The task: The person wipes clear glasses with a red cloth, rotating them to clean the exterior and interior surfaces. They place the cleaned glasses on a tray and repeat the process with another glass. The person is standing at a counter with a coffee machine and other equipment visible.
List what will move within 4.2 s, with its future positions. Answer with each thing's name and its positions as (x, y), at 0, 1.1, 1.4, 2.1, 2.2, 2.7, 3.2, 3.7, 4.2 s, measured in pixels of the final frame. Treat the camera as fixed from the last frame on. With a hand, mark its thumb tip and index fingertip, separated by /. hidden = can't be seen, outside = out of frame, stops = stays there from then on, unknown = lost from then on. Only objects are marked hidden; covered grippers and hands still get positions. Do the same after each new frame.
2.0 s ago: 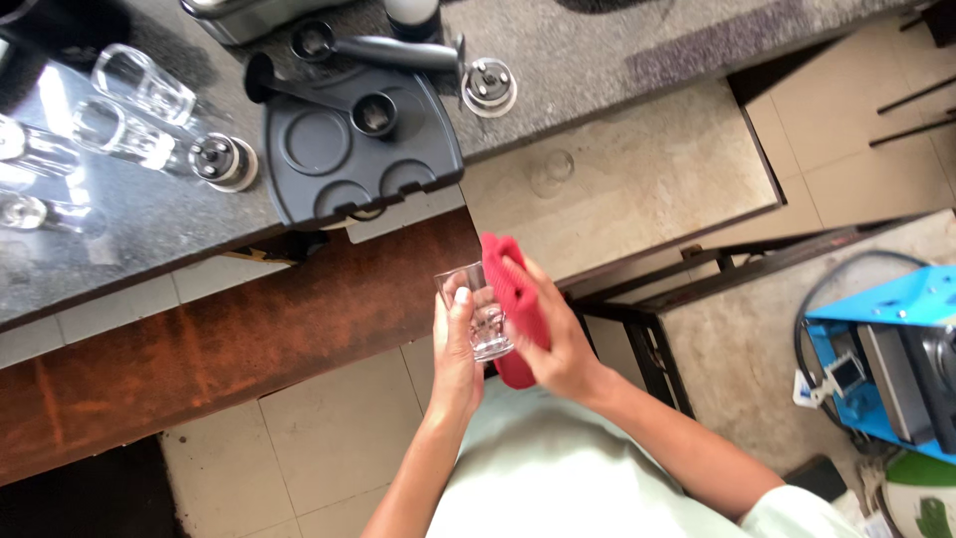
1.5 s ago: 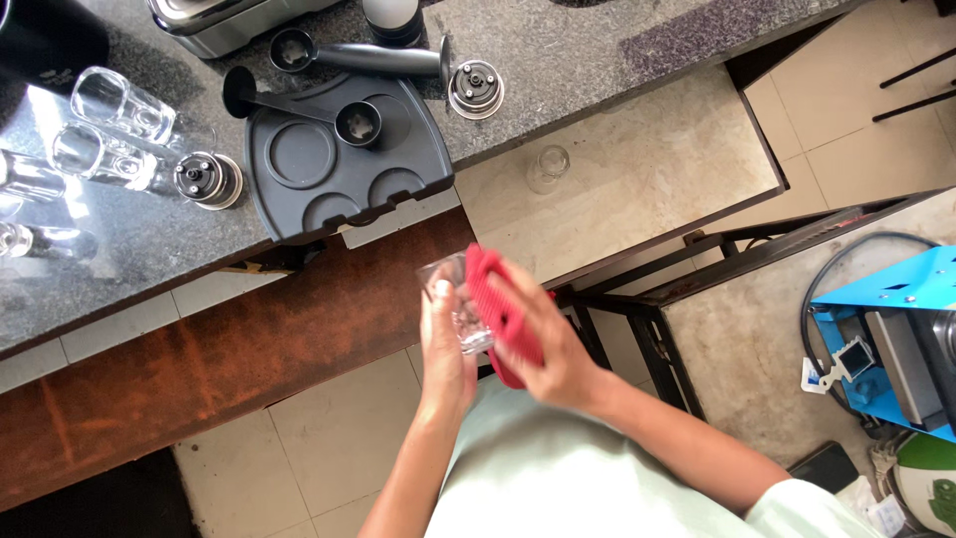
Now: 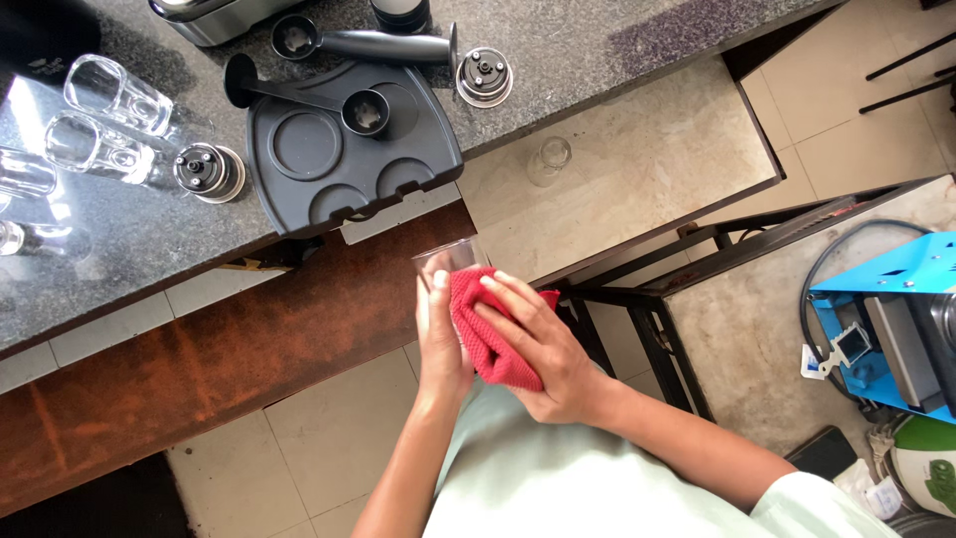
clear drinking glass: (453, 278) (455, 298) (438, 277) (435, 283) (434, 283) (458, 290) (454, 296) (438, 289) (455, 295)
red cloth: (493, 329) (499, 309) (480, 347) (502, 330) (501, 346) (502, 324) stops
left hand: (444, 280)/(449, 255) (432, 290)/(445, 257) (409, 276)/(434, 253) (396, 275)/(433, 252) (394, 273)/(432, 250) (438, 283)/(461, 260) (423, 281)/(459, 256) (398, 280)/(439, 255) (415, 283)/(443, 254)
right hand: (492, 370)/(481, 304) (493, 339)/(489, 276) (485, 388)/(465, 329) (501, 358)/(494, 297) (506, 376)/(493, 317) (500, 359)/(488, 303) stops

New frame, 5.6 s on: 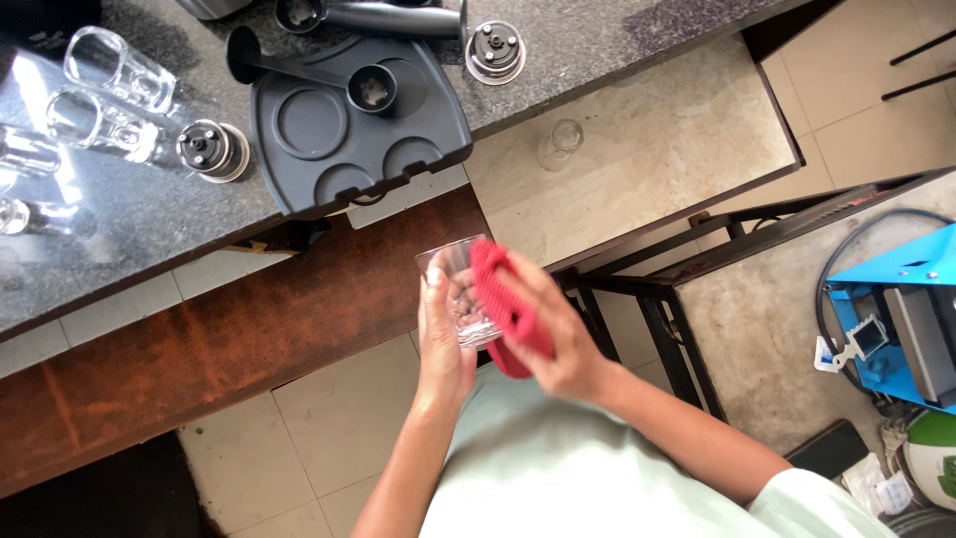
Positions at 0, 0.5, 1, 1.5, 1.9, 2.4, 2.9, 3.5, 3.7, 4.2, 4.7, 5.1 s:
clear drinking glass: (463, 291) (467, 290) (460, 288) (447, 281) (448, 282) (459, 294) (464, 256) (466, 291) (452, 272) (446, 280) (453, 287) (453, 269)
red cloth: (509, 305) (513, 289) (509, 297) (503, 301) (509, 304) (496, 292) (489, 317) (512, 297) (490, 343) (502, 331) (503, 327) (490, 326)
left hand: (433, 274)/(452, 250) (432, 269)/(455, 246) (427, 273)/(451, 247) (411, 269)/(438, 243) (409, 273)/(434, 244) (440, 274)/(456, 249) (445, 279)/(455, 252) (426, 271)/(455, 249) (409, 273)/(439, 249) (398, 272)/(435, 243) (429, 273)/(451, 252) (433, 277)/(444, 255)
right hand: (504, 334)/(500, 271) (508, 306)/(505, 252) (505, 321)/(496, 258) (501, 329)/(492, 266) (500, 320)/(501, 259) (493, 336)/(488, 266) (492, 356)/(472, 300) (508, 322)/(502, 260) (499, 383)/(474, 328) (510, 358)/(494, 303) (501, 354)/(495, 295) (498, 361)/(478, 311)

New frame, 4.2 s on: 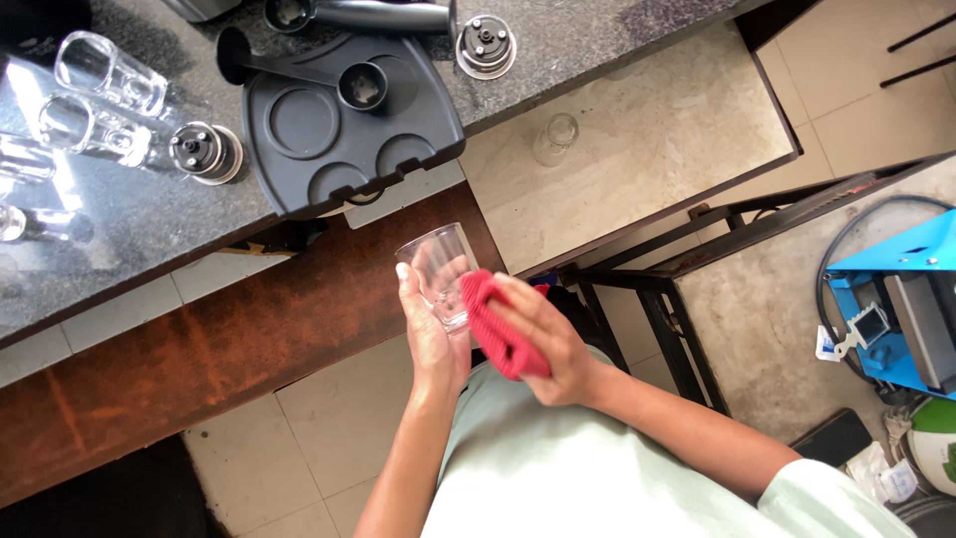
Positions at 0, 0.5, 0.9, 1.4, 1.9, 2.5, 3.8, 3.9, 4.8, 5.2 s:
clear drinking glass: (444, 276) (451, 283) (450, 265) (467, 294) (458, 293) (440, 274) (451, 277) (466, 290) (455, 282) (471, 298)
red cloth: (500, 326) (501, 322) (488, 321) (510, 287) (508, 289) (488, 332) (491, 296) (502, 273) (502, 318) (511, 290)
left hand: (395, 269)/(433, 240) (426, 270)/(449, 248) (430, 273)/(441, 252) (443, 272)/(456, 252) (427, 269)/(450, 248) (409, 264)/(430, 241) (431, 267)/(449, 251) (436, 268)/(456, 248) (436, 273)/(451, 249) (452, 282)/(473, 261)
right hand: (508, 352)/(491, 298) (499, 349)/(492, 290) (497, 355)/(475, 306) (508, 316)/(505, 253) (504, 317)/(499, 253) (497, 368)/(472, 312) (493, 337)/(479, 275) (495, 299)/(492, 233) (510, 351)/(503, 292) (514, 325)/(508, 260)

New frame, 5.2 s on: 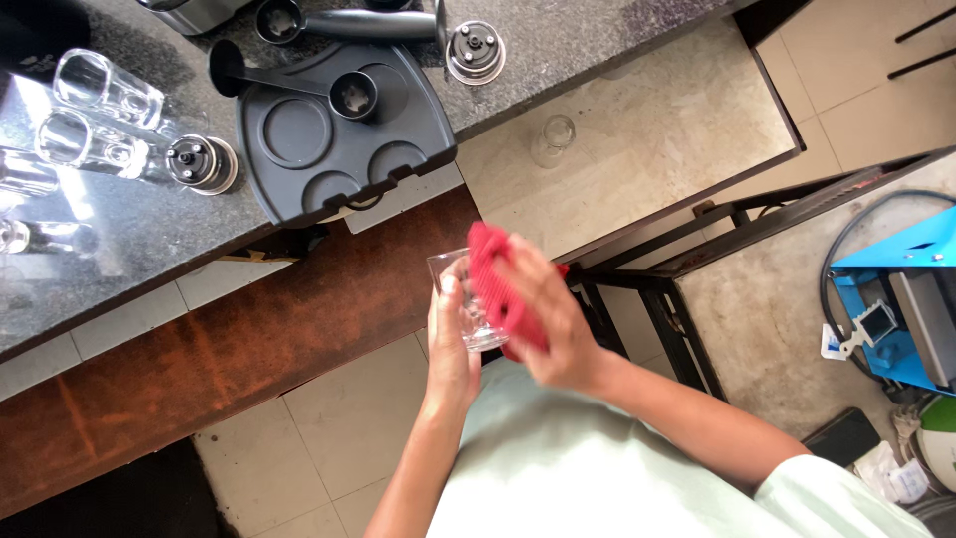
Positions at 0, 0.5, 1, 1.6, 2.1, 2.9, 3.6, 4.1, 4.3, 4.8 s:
clear drinking glass: (468, 299) (453, 283) (458, 288) (439, 275) (436, 255) (483, 267) (602, 185) (721, 47) outside outside
red cloth: (506, 290) (488, 305) (502, 280) (484, 297) (478, 327) (595, 238) (586, 211) stops
left hand: (448, 283)/(469, 261) (436, 276)/(460, 254) (423, 272)/(462, 257) (415, 267)/(444, 246) (393, 264)/(459, 264) (454, 247)/(491, 244) (670, 175)/(616, 129) (778, 50)/outside outside outside
right hand: (510, 326)/(502, 261) (494, 344)/(479, 286) (496, 299)/(494, 240) (490, 338)/(470, 275) (489, 363)/(461, 321) (613, 210)/(603, 203) (702, 152)/(666, 110) (764, 24)/outside outside outside

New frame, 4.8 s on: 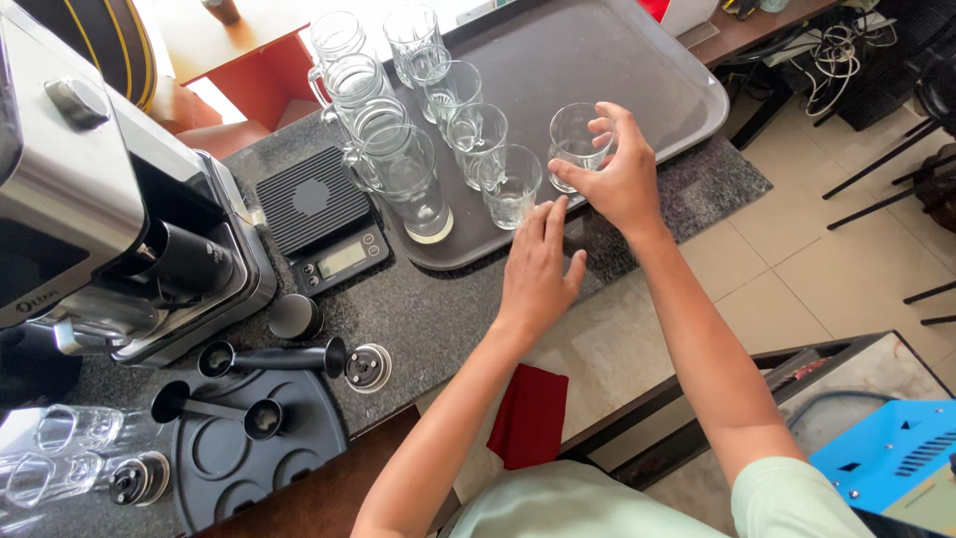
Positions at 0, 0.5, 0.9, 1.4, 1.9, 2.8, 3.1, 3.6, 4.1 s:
clear drinking glass: (578, 146) (530, 90) (498, 50) (480, 34) (488, 45) (488, 45) hidden hidden hidden
red cloth: (529, 415) (529, 415) (529, 415) (529, 415) (529, 415) (529, 415) (529, 415) (548, 448) (584, 471)
left hand: (581, 256)/(559, 199) (575, 260)/(560, 209) (576, 260)/(562, 209) (569, 258)/(557, 209) (569, 260)/(558, 212) (589, 383)/(605, 353) (528, 435)/(530, 408) (525, 477)/(506, 443) (520, 404)/(514, 362)
right hand: (555, 168)/(602, 103) (508, 105)/(552, 39) (477, 64)/(515, 1) (456, 47)/outside (474, 70)/(516, 9) (668, 282)/(669, 265) (636, 406)/(632, 387) (557, 428)/(592, 415) (597, 445)/(589, 432)

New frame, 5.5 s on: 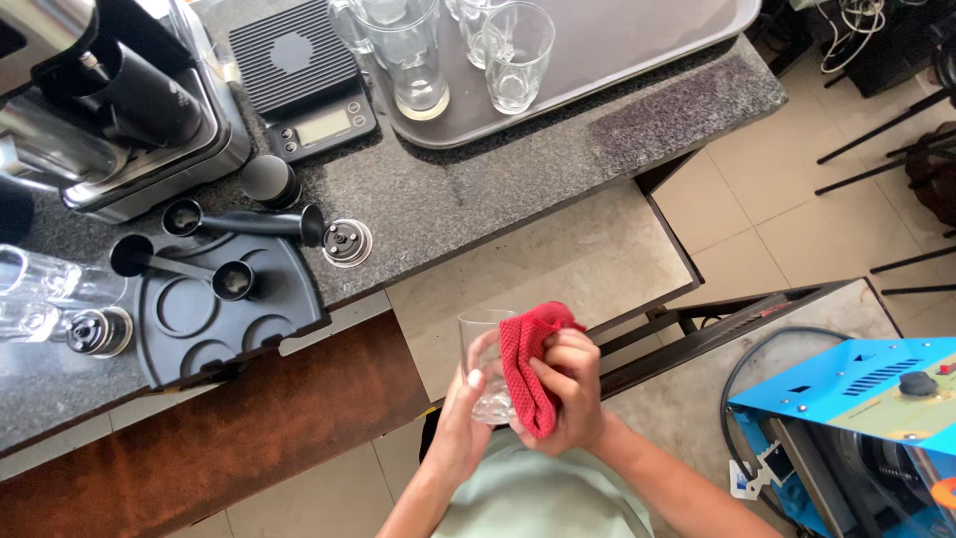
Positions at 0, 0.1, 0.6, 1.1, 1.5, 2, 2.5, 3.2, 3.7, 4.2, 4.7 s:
red cloth: (530, 366) (531, 373) (501, 366) (504, 373) (497, 408) (446, 512) (440, 529) (420, 537) (440, 497) (454, 450) (448, 455)
clear drinking glass: (490, 366) (489, 376) (468, 362) (466, 370) (458, 407) (418, 464) (411, 488) (398, 485) (416, 479) (434, 432) (420, 407)
left hand: (476, 373)/(497, 334) (476, 384)/(501, 340) (459, 358)/(472, 317) (454, 359)/(461, 322) (441, 402)/(452, 357) (397, 464)/(420, 413) (391, 488)/(410, 434) (373, 488)/(404, 432) (391, 472)/(417, 424) (412, 421)/(433, 384) (402, 405)/(422, 370)
right hand: (509, 408)/(536, 355) (511, 424)/(538, 359) (490, 409)/(495, 332) (491, 408)/(497, 335) (486, 431)/(493, 360) outside/(437, 473) outside/(428, 491) outside/(406, 506) (435, 524)/(425, 461) (450, 473)/(441, 408) (450, 484)/(433, 422)

